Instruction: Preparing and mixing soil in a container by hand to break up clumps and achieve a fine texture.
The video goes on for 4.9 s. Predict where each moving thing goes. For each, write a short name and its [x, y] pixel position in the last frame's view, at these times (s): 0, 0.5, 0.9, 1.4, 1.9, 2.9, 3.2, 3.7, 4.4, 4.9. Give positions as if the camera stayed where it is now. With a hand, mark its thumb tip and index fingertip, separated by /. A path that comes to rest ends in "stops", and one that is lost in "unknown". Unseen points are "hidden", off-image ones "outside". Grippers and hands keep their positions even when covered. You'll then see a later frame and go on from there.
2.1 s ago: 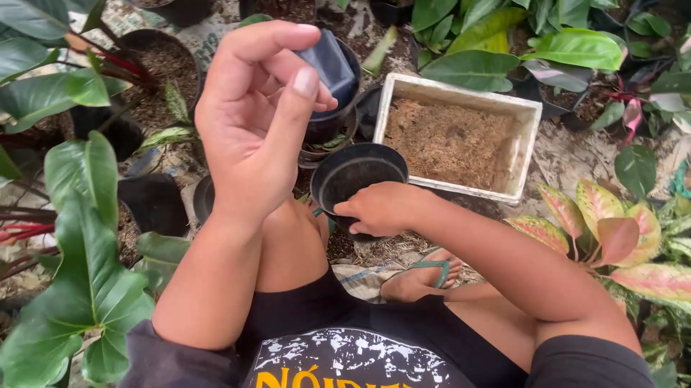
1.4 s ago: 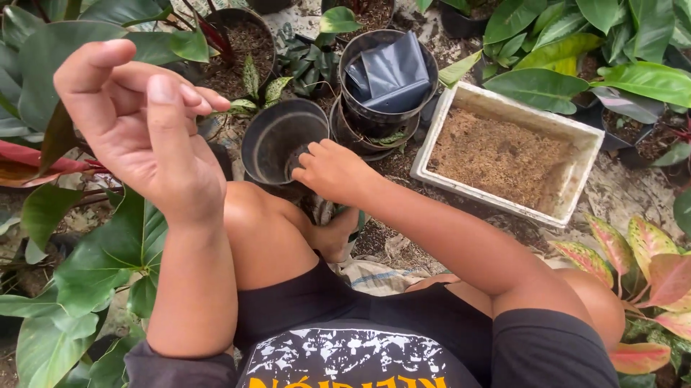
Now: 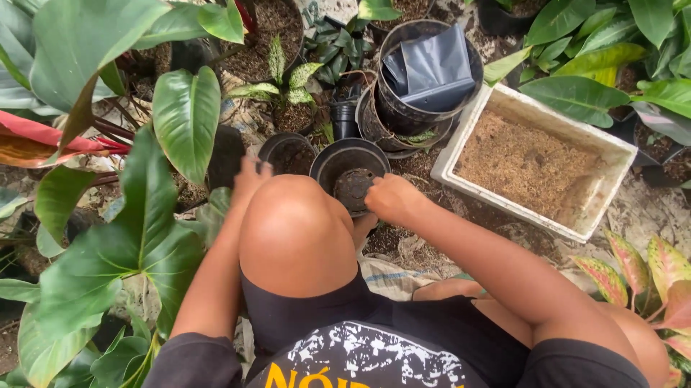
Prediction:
black plastic pot: [349, 175] [349, 174] [335, 173] [332, 160] [357, 168] [411, 183] stops
black plastic pot: [287, 156] [283, 164] [265, 143] [304, 141] [315, 170] hidden hidden hidden [399, 148] [399, 148]
left hand: [267, 165]/[261, 162] [292, 182]/[282, 170] [279, 190]/[281, 179] [298, 192]/[303, 181] [290, 195]/[308, 181] [512, 175]/[537, 168] [507, 168]/[537, 157] [500, 170]/[524, 155] [486, 196]/[484, 187] [490, 211]/[482, 214]
right hand: [380, 205]/[383, 207] [373, 207]/[378, 207] [360, 210]/[365, 208] [345, 190]/[341, 183] [454, 217]/[471, 186] [512, 208]/[510, 216] [570, 170]/[570, 165] [498, 218]/[505, 212] [498, 211]/[505, 205] [497, 210]/[493, 219]

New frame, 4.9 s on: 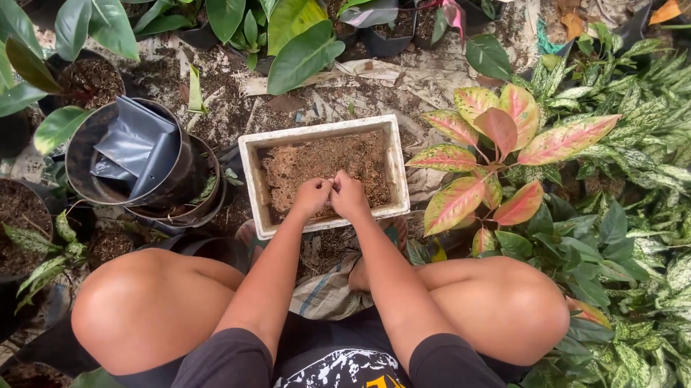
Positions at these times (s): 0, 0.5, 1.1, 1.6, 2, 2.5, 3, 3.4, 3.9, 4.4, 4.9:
left hand: [329, 185]/[332, 188] [319, 175]/[323, 182] [330, 174]/[334, 175] [332, 173]/[337, 186] [330, 176]/[336, 187] [314, 181]/[324, 185] [307, 176]/[314, 181] [319, 182]/[319, 195] [314, 177]/[320, 189] [325, 186]/[320, 162] [338, 185]/[335, 182]
right hand: [330, 182]/[337, 189] [322, 190]/[331, 188] [337, 171]/[336, 189] [335, 169]/[327, 189] [341, 169]/[334, 185] [354, 171]/[351, 184] [341, 182]/[346, 197] [338, 183]/[349, 202] [343, 178]/[349, 198] [349, 179]/[350, 172] [339, 184]/[338, 178]

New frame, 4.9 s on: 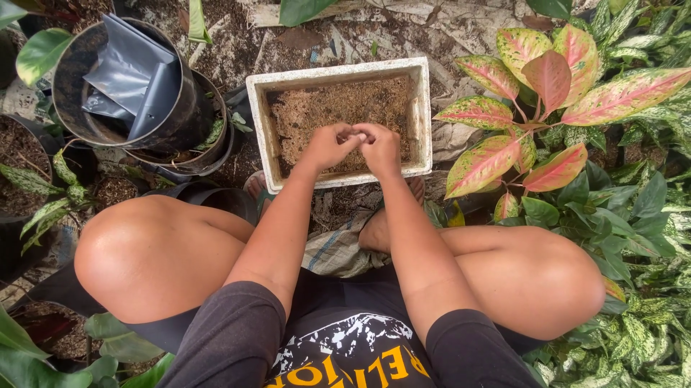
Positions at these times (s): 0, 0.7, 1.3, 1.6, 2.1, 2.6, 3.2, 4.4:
left hand: [356, 136]/[353, 133] [361, 125]/[361, 119] [352, 124]/[356, 125] [347, 131]/[348, 141] [350, 134]/[347, 138] [351, 138]/[348, 145] [336, 125]/[342, 138] [347, 124]/[349, 142]
right hand: [357, 136]/[356, 129] [366, 108]/[355, 133] [354, 115]/[353, 133] [345, 136]/[357, 147] [343, 142]/[354, 149] [349, 141]/[356, 147] [347, 139]/[360, 155] [349, 126]/[344, 142]

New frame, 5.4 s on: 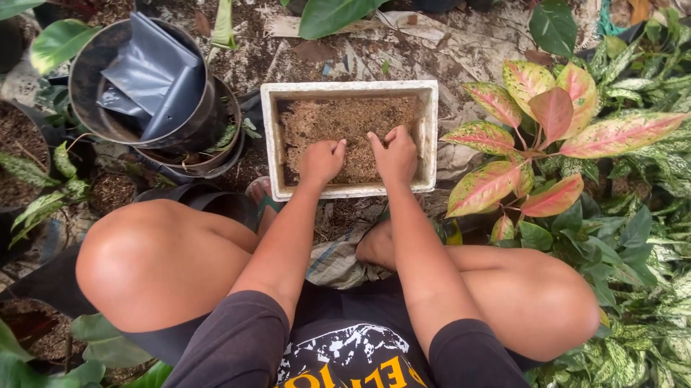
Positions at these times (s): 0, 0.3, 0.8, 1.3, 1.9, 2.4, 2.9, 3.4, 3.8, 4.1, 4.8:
large clump of soil: hidden hidden hidden hidden hidden [343, 136] [343, 136] [341, 141] [345, 138] [365, 69] [343, 104]
left hand: [342, 145]/[337, 161] [332, 137]/[334, 159] [351, 136]/[344, 134] [353, 127]/[348, 135] [355, 122]/[338, 125] [334, 120]/[325, 129] [331, 126]/[319, 135] [331, 127]/[318, 136] [336, 122]/[321, 129] [356, 47]/[344, 60] [328, 75]/[313, 94]
right hand: [366, 137]/[386, 146] [370, 140]/[392, 130] [351, 147]/[365, 125] [358, 130]/[361, 137] [365, 128]/[359, 145] [375, 123]/[358, 146] [378, 130]/[367, 161] [369, 140]/[379, 128] [365, 142]/[367, 132] [356, 130]/[360, 125] [331, 139]/[338, 132]

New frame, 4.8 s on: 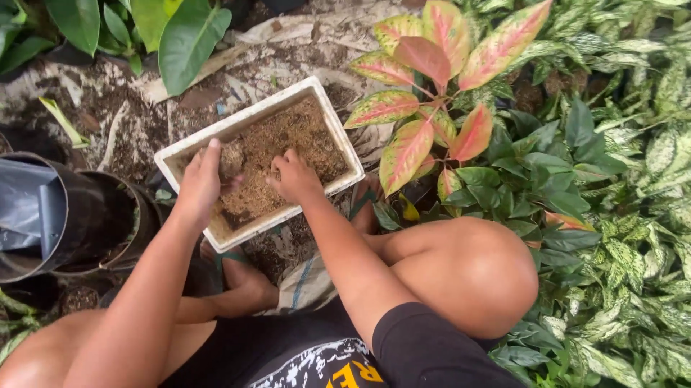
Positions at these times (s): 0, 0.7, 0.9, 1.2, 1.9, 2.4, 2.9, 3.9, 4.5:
large clump of soil: [230, 160] [188, 146] [185, 140] [187, 144] [192, 145] [196, 146] [202, 147] [184, 139] [91, 147]
small brown dry leaf: hidden hidden hidden hidden hidden hidden hidden [292, 148] [241, 132]
left hand: [215, 135]/[221, 151] [174, 126]/[202, 141] [172, 121]/[201, 133] [174, 123]/[192, 139] [182, 123]/[195, 136] [187, 124]/[198, 137] [193, 126]/[203, 136] [177, 124]/[193, 124] [92, 130]/[140, 114]
right hand: [271, 176]/[276, 167] [287, 152]/[290, 144] [294, 149]/[292, 147] [292, 155]/[292, 158] [294, 160]/[289, 162] [291, 163]/[287, 164] [297, 149]/[287, 148] [278, 152]/[281, 141] [228, 147]/[228, 126]

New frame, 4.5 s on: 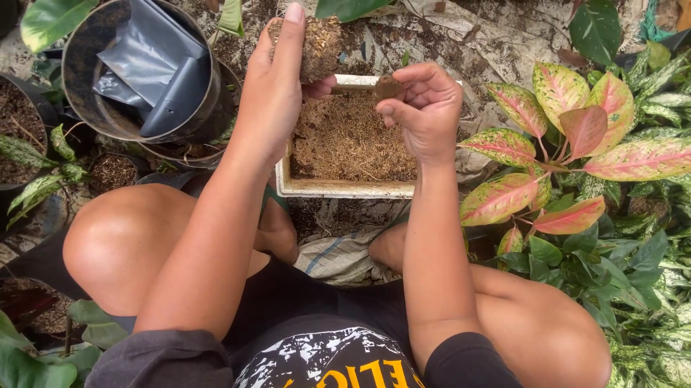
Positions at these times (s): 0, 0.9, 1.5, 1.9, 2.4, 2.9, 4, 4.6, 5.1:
large clump of soil: [314, 47] [404, 164] [375, 104] [374, 119] [361, 128] [359, 132] [363, 139] [364, 127] [364, 127]
small brown dry leaf: [390, 88] [141, 126] hidden hidden hidden hidden hidden hidden hidden
left hand: [294, 17]/[320, 17] [390, 132]/[397, 121] [369, 77]/[362, 79] [374, 88]/[371, 97] [349, 107]/[328, 107] [358, 109]/[338, 117] [362, 115]/[345, 123] [367, 107]/[360, 126] [367, 108]/[342, 109]
right hand: [377, 100]/[394, 78] [299, 103]/[292, 89] [393, 81]/[386, 117] [387, 101]/[364, 127] [375, 114]/[376, 120] [371, 116]/[358, 130] [363, 110]/[351, 135] [375, 107]/[359, 129] [374, 109]/[358, 130]

